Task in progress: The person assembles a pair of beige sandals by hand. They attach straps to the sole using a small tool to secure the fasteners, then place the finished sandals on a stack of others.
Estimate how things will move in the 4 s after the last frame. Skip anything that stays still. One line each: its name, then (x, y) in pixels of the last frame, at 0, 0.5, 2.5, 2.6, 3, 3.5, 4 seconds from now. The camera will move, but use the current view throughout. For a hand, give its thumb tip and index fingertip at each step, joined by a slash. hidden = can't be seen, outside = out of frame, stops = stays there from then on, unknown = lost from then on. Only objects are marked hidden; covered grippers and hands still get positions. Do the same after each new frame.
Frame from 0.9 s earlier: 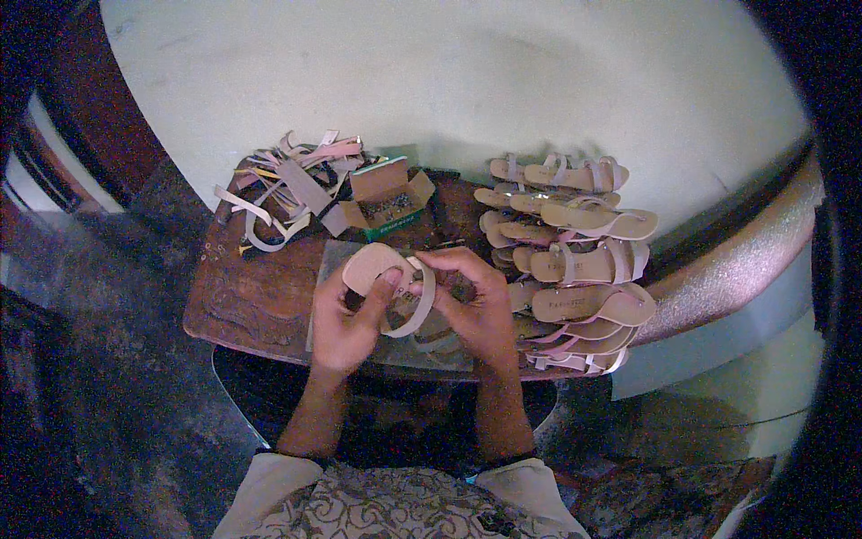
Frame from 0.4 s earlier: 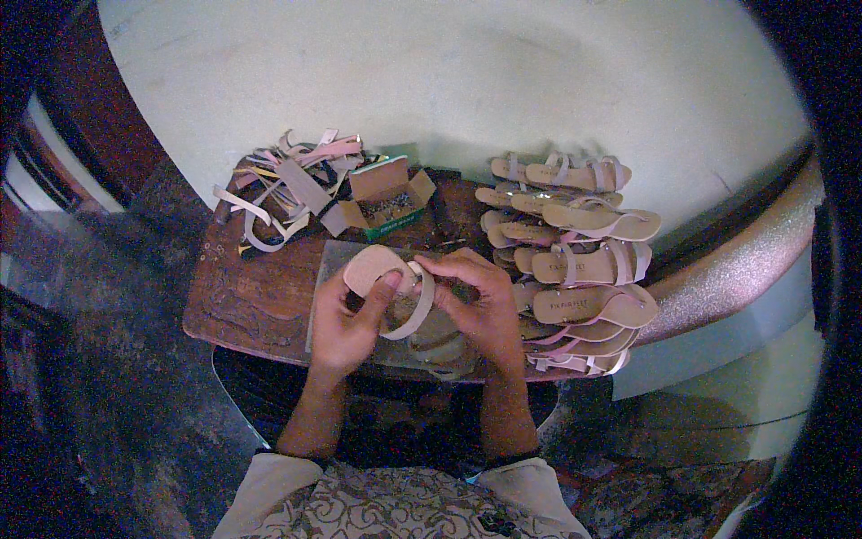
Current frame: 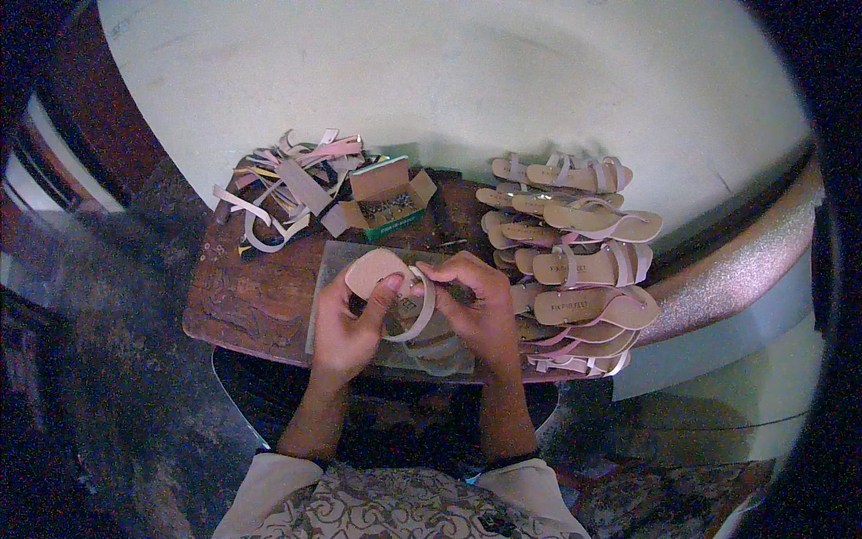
beige strappy sandal: (401, 303) (401, 304) (506, 316) (509, 317) (557, 303) (619, 204) (608, 197)
left hand: (395, 280)/(394, 268) (396, 281)/(395, 270) (414, 294)/(420, 293) (418, 295)/(423, 293) (473, 298)/(468, 266) (550, 190)/(549, 180) (543, 180)/(544, 180)
right hand: (426, 289)/(426, 270) (414, 282)/(425, 277) (589, 337)/(592, 330) (590, 338)/(593, 331) (624, 339)/(631, 324) (673, 231)/(675, 213) (654, 219)/(661, 204)

